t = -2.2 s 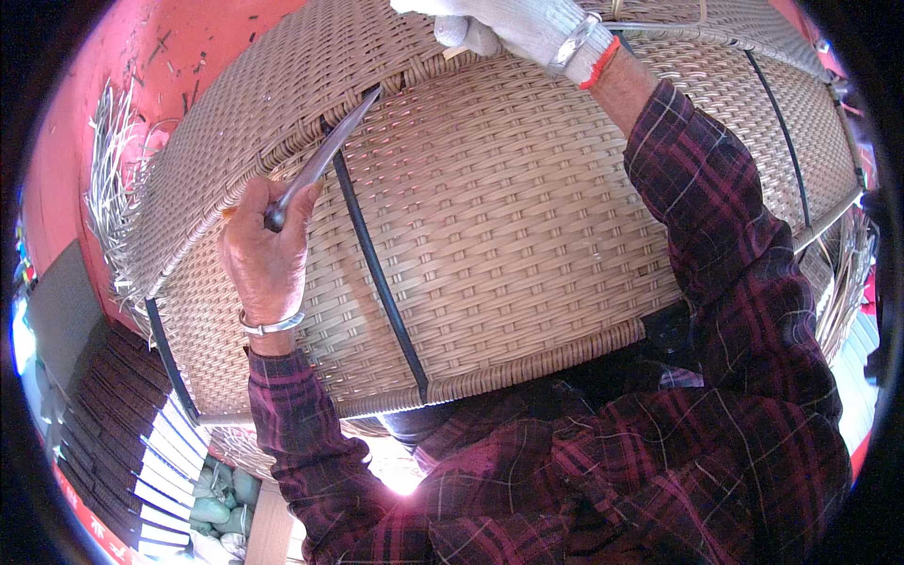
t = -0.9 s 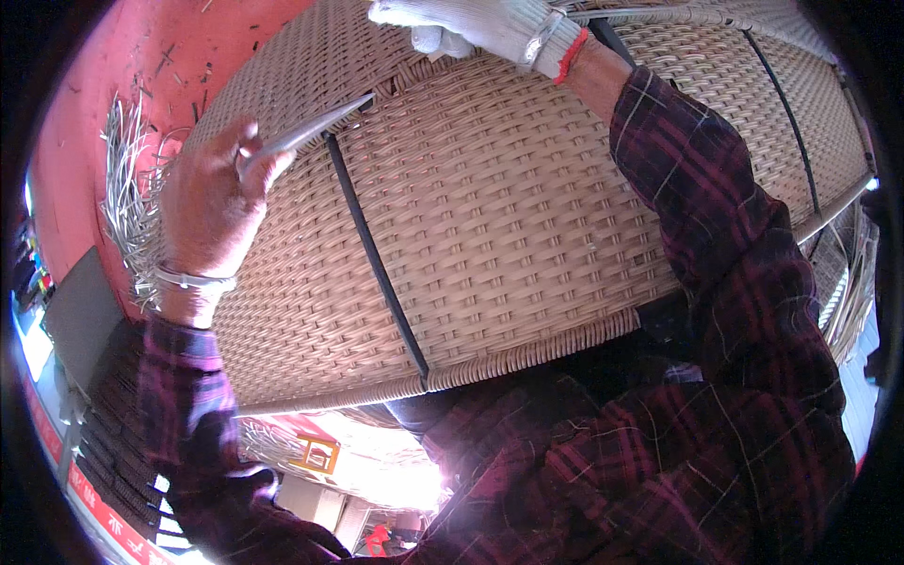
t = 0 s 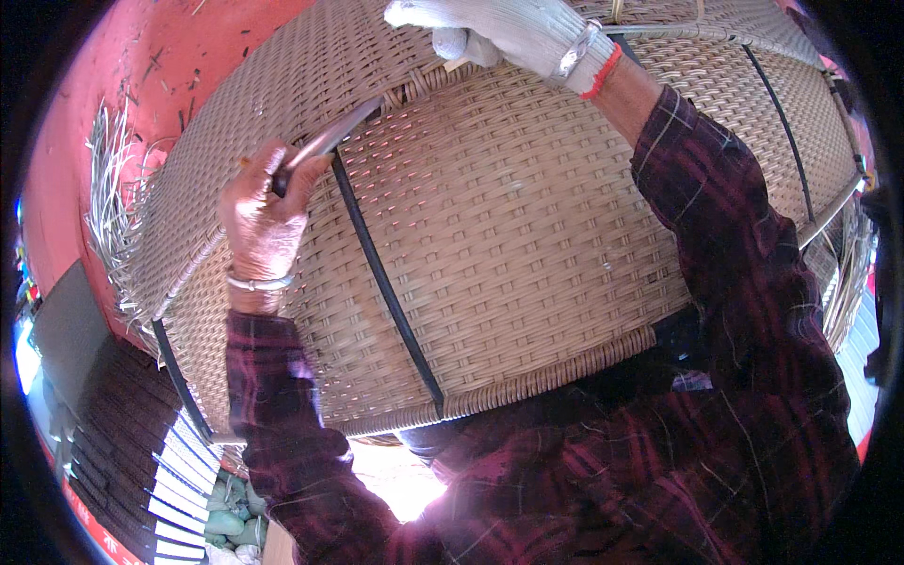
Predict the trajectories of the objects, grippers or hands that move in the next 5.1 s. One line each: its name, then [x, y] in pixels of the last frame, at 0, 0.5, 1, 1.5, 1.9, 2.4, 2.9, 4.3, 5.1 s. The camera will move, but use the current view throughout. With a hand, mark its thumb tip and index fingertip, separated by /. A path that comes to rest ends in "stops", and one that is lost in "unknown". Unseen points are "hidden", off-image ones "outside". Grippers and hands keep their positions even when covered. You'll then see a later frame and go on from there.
pointed metal weaving tool: [328, 138] [335, 107] [352, 103] [346, 113] [344, 114] [344, 118] [316, 137] [286, 183] [277, 162]
thin rattan strip: [390, 13] [390, 15] [380, 1] [441, 69] [442, 66] [440, 71] [389, 71] [339, 22] [324, 29]
left hand: [322, 157]/[293, 169] [299, 121]/[286, 113] [327, 122]/[310, 122] [344, 128]/[303, 132] [340, 138]/[305, 131] [335, 145]/[305, 131] [297, 169]/[269, 161] [274, 225]/[248, 224] [251, 197]/[238, 189]
right hand: outside/[390, 7] outside outside [422, 31]/[445, 32] [455, 60]/[478, 61] [434, 55]/[460, 53] [402, 79]/[415, 63] [345, 45]/[365, 58] [308, 28]/[334, 39]

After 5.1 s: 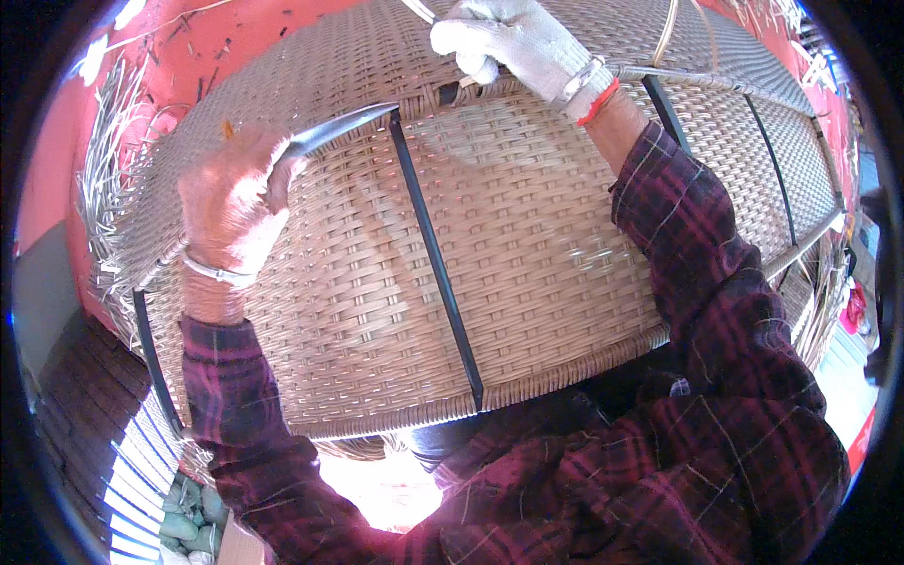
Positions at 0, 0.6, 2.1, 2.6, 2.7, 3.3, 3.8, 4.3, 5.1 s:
large woven rattan panel with black frame: [593, 198] [593, 198] [593, 198] [593, 198] [593, 198] [593, 198] [593, 198] [624, 157] [600, 140]
pointed metal weaving tool: [332, 130] [326, 124] [358, 121] [307, 148] [287, 163] [235, 117] [345, 92] [433, 65] [157, 308]
thin rattan strip: [424, 13] [423, 14] [438, 90] hidden hidden hidden hidden hidden [225, 220]
left hand: [294, 160]/[284, 148] [309, 144]/[287, 138] [354, 136]/[312, 137] [292, 174]/[262, 168] [275, 190]/[246, 190] [286, 174]/[277, 169] [338, 129]/[340, 114] [422, 109]/[403, 112] [133, 353]/[129, 361]
right hand: [410, 6]/[429, 25] [410, 8]/[431, 24] [439, 92]/[453, 85] [397, 108]/[400, 84] [394, 107]/[394, 81] [276, 186]/[269, 177] [634, 117]/[645, 89] [654, 113]/[645, 123] [642, 115]/[642, 123]

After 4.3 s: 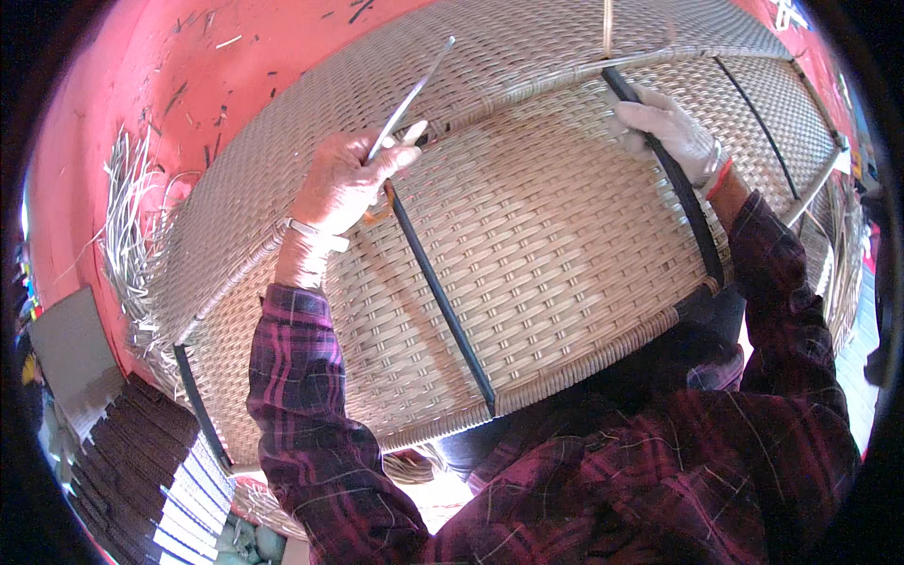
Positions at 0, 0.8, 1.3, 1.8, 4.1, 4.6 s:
large woven rattan panel with black frame: [593, 155] [583, 141] [563, 136] [567, 140] [600, 128] [600, 117]
pointed metal weaving tool: [403, 110] [198, 359] [189, 334] [199, 359] [369, 322] [394, 379]
thin rattan strip: hidden [251, 273] [243, 268] [249, 275] [297, 272] [344, 296]
left hand: [400, 152]/[387, 157] [178, 400]/[174, 408] [193, 364]/[185, 376] [195, 390]/[187, 391] [359, 343]/[349, 339] [401, 407]/[366, 400]
right hand: [619, 103]/[616, 115] [609, 109]/[614, 116] [616, 47]/[614, 35] [613, 89]/[635, 96] [618, 149]/[626, 165] [593, 164]/[594, 158]

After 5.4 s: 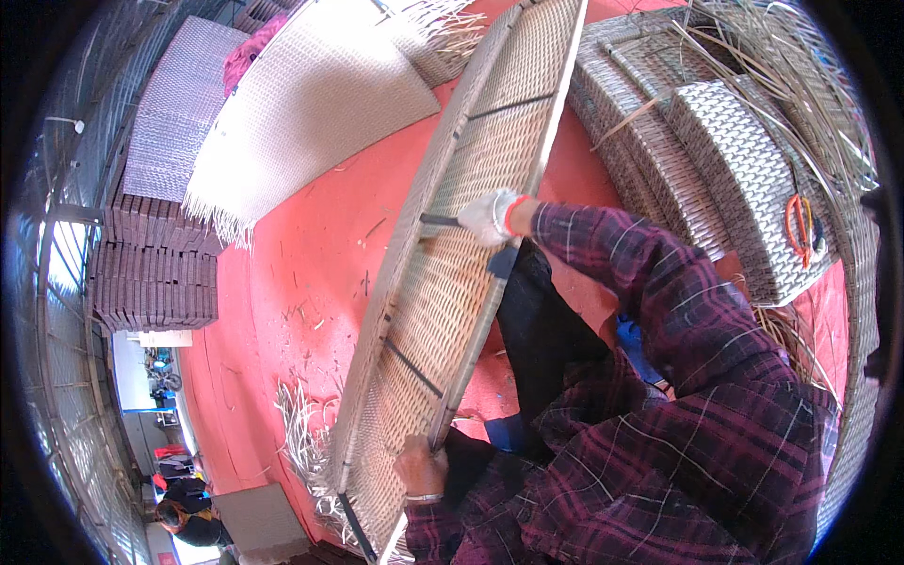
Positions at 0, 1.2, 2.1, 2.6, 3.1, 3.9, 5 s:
large woven rattan panel with black frame: [431, 247] [445, 265] stops
pointed metal weaving tool: [436, 424] [445, 459] [440, 399] [405, 373] [400, 364] [401, 359] [408, 341]
thin rattan strip: hidden [439, 436] [448, 384] [424, 346] [391, 312] [394, 306] [397, 314]
left hand: [437, 446]/[426, 446] [446, 476]/[439, 471] [441, 416]/[440, 415] [410, 395]/[402, 388] [399, 386]/[390, 374] [400, 371]/[392, 363] [407, 349]/[395, 353]
right hand: [485, 235]/[481, 228] [450, 426]/[435, 413] [452, 380]/[451, 378] [425, 351]/[430, 342] [382, 306]/[390, 304] [386, 302]/[393, 302] [396, 307]/[406, 307]

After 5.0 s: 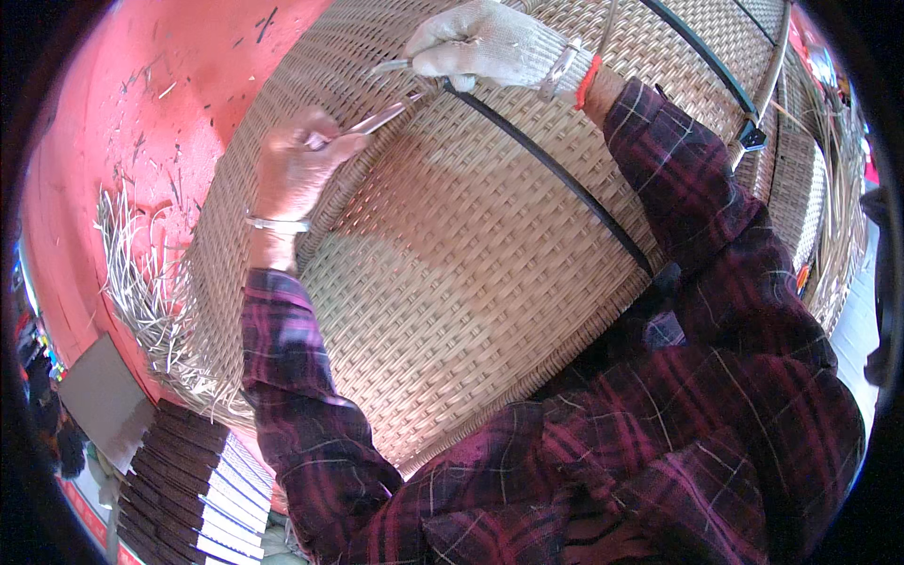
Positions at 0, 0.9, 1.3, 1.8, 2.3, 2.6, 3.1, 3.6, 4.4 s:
pointed metal weaving tool: [370, 123] [371, 146] [366, 148] [366, 145] [331, 168] [344, 168] [314, 183] [291, 240] [340, 218]
thin rattan strip: [397, 65] [433, 85] [428, 86] [431, 82] [383, 53] [419, 47] [342, 137] [284, 231] [288, 94]
left hand: [363, 138]/[334, 141] [359, 175]/[349, 153] [354, 181]/[343, 160] [355, 170]/[347, 154] [324, 204]/[310, 182] [329, 210]/[316, 191] [315, 219]/[298, 205] [303, 250]/[284, 232] [328, 263]/[319, 251]
right hand: [412, 50]/[421, 59] [414, 53]/[434, 42] [414, 54]/[431, 47] [415, 50]/[437, 43] [384, 76]/[396, 64] [412, 60]/[422, 50] [360, 103]/[352, 95] [299, 227]/[298, 208] [311, 74]/[333, 78]

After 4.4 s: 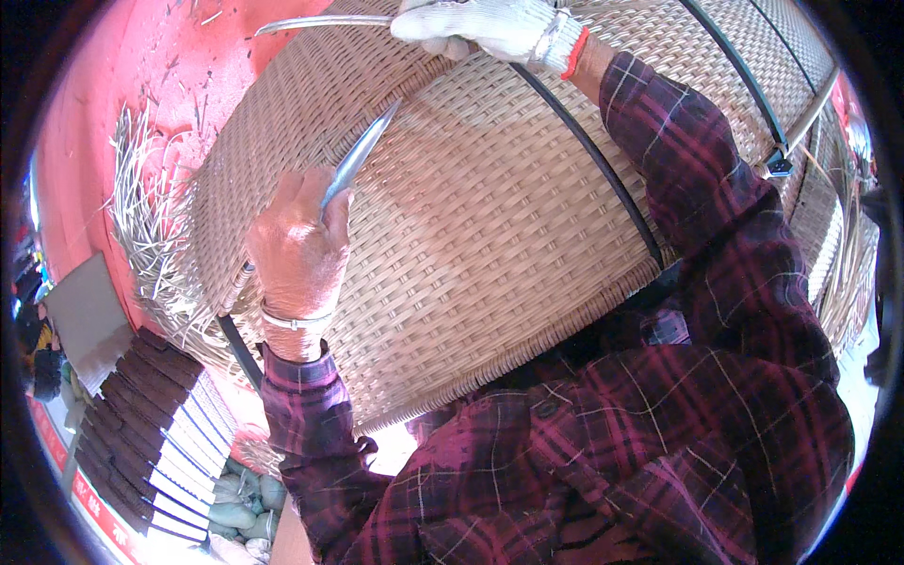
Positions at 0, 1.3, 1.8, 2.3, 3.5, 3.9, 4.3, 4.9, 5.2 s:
pointed metal weaving tool: [360, 151] [342, 133] [347, 121] [395, 94] [377, 107] [374, 112] [350, 132] [377, 128] [361, 141]
thin rattan strip: [339, 20] [336, 21] [338, 14] [371, 1] [437, 71] [436, 69] [405, 78] [433, 78] [408, 91]
left hand: [338, 193]/[332, 178] [321, 165]/[314, 148] [319, 140]/[315, 124] [380, 112]/[353, 111] [352, 139]/[341, 120] [359, 146]/[344, 127] [341, 161]/[329, 143] [365, 162]/[343, 154] [351, 177]/[328, 172]
right hand: [367, 5]/[386, 15] [373, 6]/[393, 19] [380, 1]/[399, 15] [423, 14]/[420, 25] [449, 69]/[470, 67] [446, 67]/[468, 67] [421, 74]/[439, 60] [442, 71]/[447, 55] [425, 84]/[415, 78]

